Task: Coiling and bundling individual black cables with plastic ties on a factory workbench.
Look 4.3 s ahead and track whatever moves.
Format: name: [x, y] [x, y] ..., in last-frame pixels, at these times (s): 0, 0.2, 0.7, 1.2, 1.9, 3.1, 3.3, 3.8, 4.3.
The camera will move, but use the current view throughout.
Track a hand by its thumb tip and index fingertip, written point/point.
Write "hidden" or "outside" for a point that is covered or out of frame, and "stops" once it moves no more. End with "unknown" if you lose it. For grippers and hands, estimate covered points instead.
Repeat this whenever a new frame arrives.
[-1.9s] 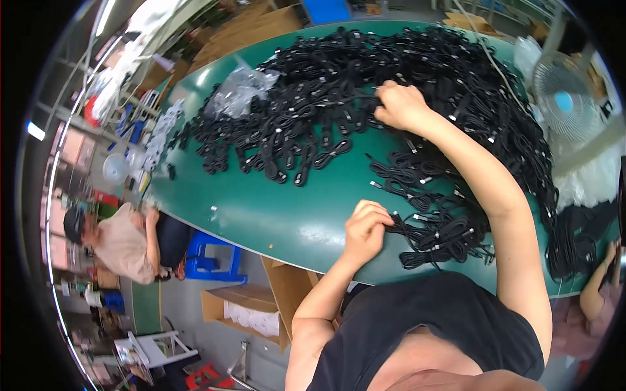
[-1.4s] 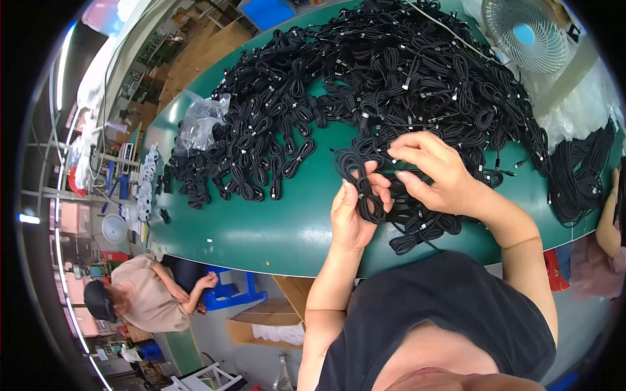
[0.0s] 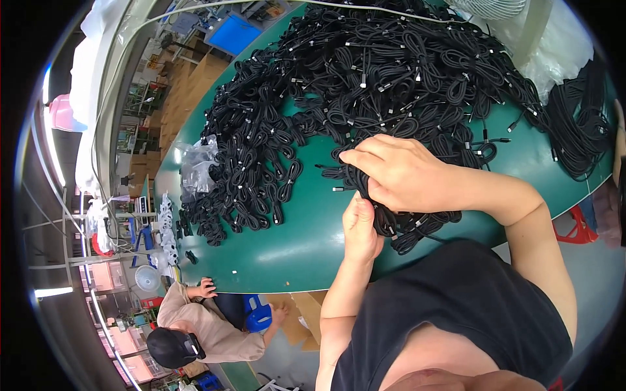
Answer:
coiled black cable: [372, 200] [376, 199] [376, 200] [376, 200] [357, 214] [360, 212] [370, 213] [366, 215] [383, 203]
left hand: [358, 200]/[376, 180] [362, 203]/[386, 192] [363, 198]/[386, 196] [380, 211]/[382, 190] [354, 229]/[358, 199] [360, 225]/[361, 202] [373, 227]/[376, 204] [356, 219]/[374, 200] [371, 218]/[389, 202]
right hand: [374, 180]/[351, 157] [380, 172]/[370, 157] [381, 177]/[367, 163] [390, 179]/[373, 169] [395, 219]/[392, 209] [396, 228]/[398, 219] [390, 220]/[393, 214] [387, 222]/[384, 200] [384, 179]/[376, 171]

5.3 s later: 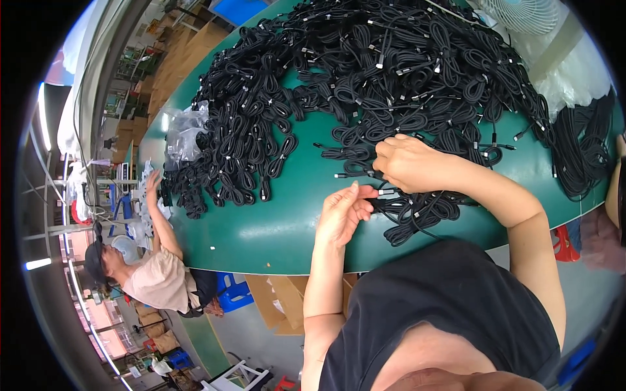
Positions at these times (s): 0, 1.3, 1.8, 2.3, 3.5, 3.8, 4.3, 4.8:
coiled black cable: [372, 170] [353, 198] [350, 192] [365, 188] [389, 197] [384, 187] [349, 187] [349, 194]
left hand: [353, 184]/[369, 189] [335, 204]/[338, 166] [344, 197]/[331, 163] [366, 192]/[357, 161] [368, 196]/[398, 185] [380, 203]/[379, 177] [342, 194]/[353, 174] [352, 202]/[348, 180]
right hand: [391, 175]/[387, 170] [392, 201]/[388, 187] [398, 198]/[399, 192] [399, 201]/[400, 195] [387, 168]/[374, 165] [394, 162]/[388, 160] [391, 193]/[396, 182] [395, 198]/[393, 188]

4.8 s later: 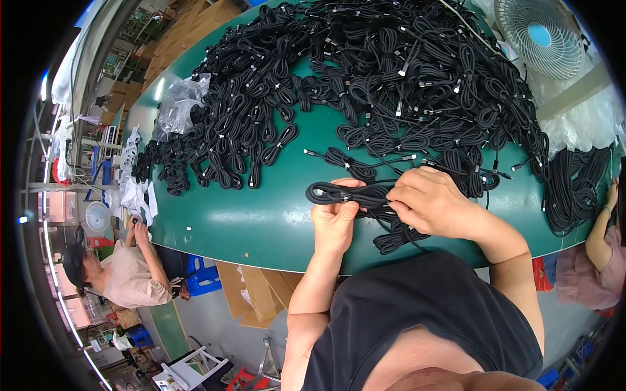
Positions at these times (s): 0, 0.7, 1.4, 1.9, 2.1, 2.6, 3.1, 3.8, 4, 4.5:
coiled black cable: [350, 195] [351, 200] [372, 198] [389, 199] [391, 199] hidden hidden hidden hidden hidden
coiled black cable: hidden hidden hidden hidden hidden hidden [378, 166] [339, 103] [336, 108] [364, 100]
left hand: [353, 204]/[350, 181] [356, 208]/[361, 188] [375, 207]/[385, 192] [369, 201]/[394, 195] [378, 205]/[391, 202] [289, 169]/[304, 157] [361, 155]/[357, 155] [314, 108]/[325, 91] [338, 123]/[320, 86] [379, 144]/[363, 102]
right hand: [397, 208]/[397, 198] [395, 211]/[396, 202] [390, 217]/[389, 204] [399, 174]/[397, 170] [399, 170]/[396, 170] [391, 172]/[400, 165] [404, 188]/[400, 181] [389, 156]/[391, 143] [389, 149]/[397, 141] [397, 148]/[405, 143]

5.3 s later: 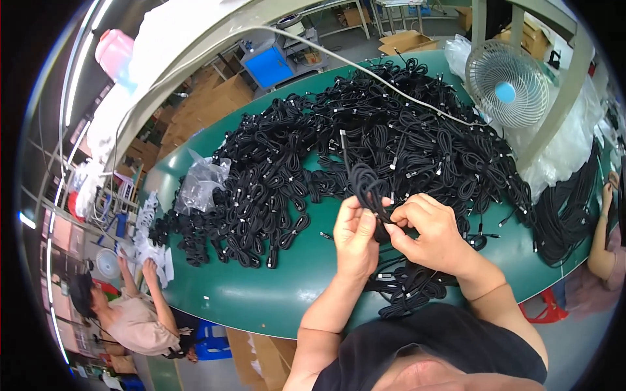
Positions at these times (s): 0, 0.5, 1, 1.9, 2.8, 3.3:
coiled black cable: [372, 200] [384, 203] [410, 204] [357, 196] [367, 202] [378, 201]
left hand: [369, 213]/[369, 197] [371, 210]/[381, 196] [400, 219]/[404, 204] [351, 198]/[359, 179] [370, 210]/[374, 187] [379, 209]/[387, 187]
right hand: [394, 230]/[404, 228] [401, 217]/[407, 211] [426, 201]/[420, 175] [393, 225]/[395, 206] [402, 217]/[406, 210] [398, 222]/[402, 215]

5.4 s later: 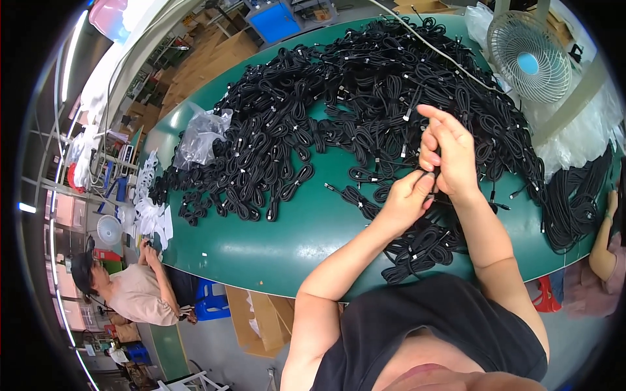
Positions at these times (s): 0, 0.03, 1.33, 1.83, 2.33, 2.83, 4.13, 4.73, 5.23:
coiled black cable: [361, 202] [361, 202] hidden [349, 185] [353, 182] [350, 179] [363, 181] stops
left hand: [427, 175]/[432, 189] [422, 176]/[428, 191] [352, 203]/[364, 185] [335, 179]/[349, 162] [357, 185]/[359, 167] [349, 178]/[354, 163] [351, 184]/[349, 174] [349, 181]/[354, 181] [330, 176]/[346, 175]
right hand: [432, 124]/[419, 111] [426, 126]/[413, 113] [385, 225]/[382, 182] [376, 207]/[375, 182] [379, 190]/[381, 184] [383, 188]/[386, 181] [394, 173]/[395, 166] [383, 184]/[382, 176] [381, 171]/[378, 156]

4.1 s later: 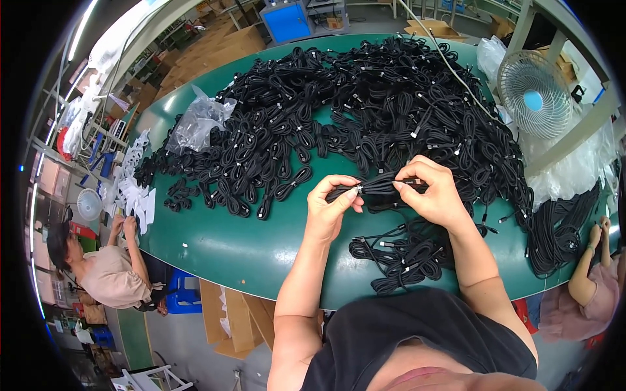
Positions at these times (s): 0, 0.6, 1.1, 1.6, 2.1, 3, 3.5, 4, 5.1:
coiled black cable: [366, 190] [367, 193] [366, 191] [364, 200] [388, 199] [373, 196] [376, 200] [369, 200] [364, 180]
left hand: [355, 191]/[354, 182] [353, 188]/[358, 189] [336, 180]/[350, 182] [323, 184]/[347, 195] [364, 188]/[382, 215] [356, 190]/[367, 187] [361, 196]/[373, 189] [358, 197]/[365, 189] [335, 182]/[344, 176]
right hand: [399, 186]/[401, 179] [385, 195]/[386, 188] [388, 182]/[385, 167] [376, 188]/[381, 187] [400, 165]/[394, 159] [393, 168]/[385, 159] [389, 171]/[376, 156] [390, 174]/[383, 169] [392, 168]/[388, 164]

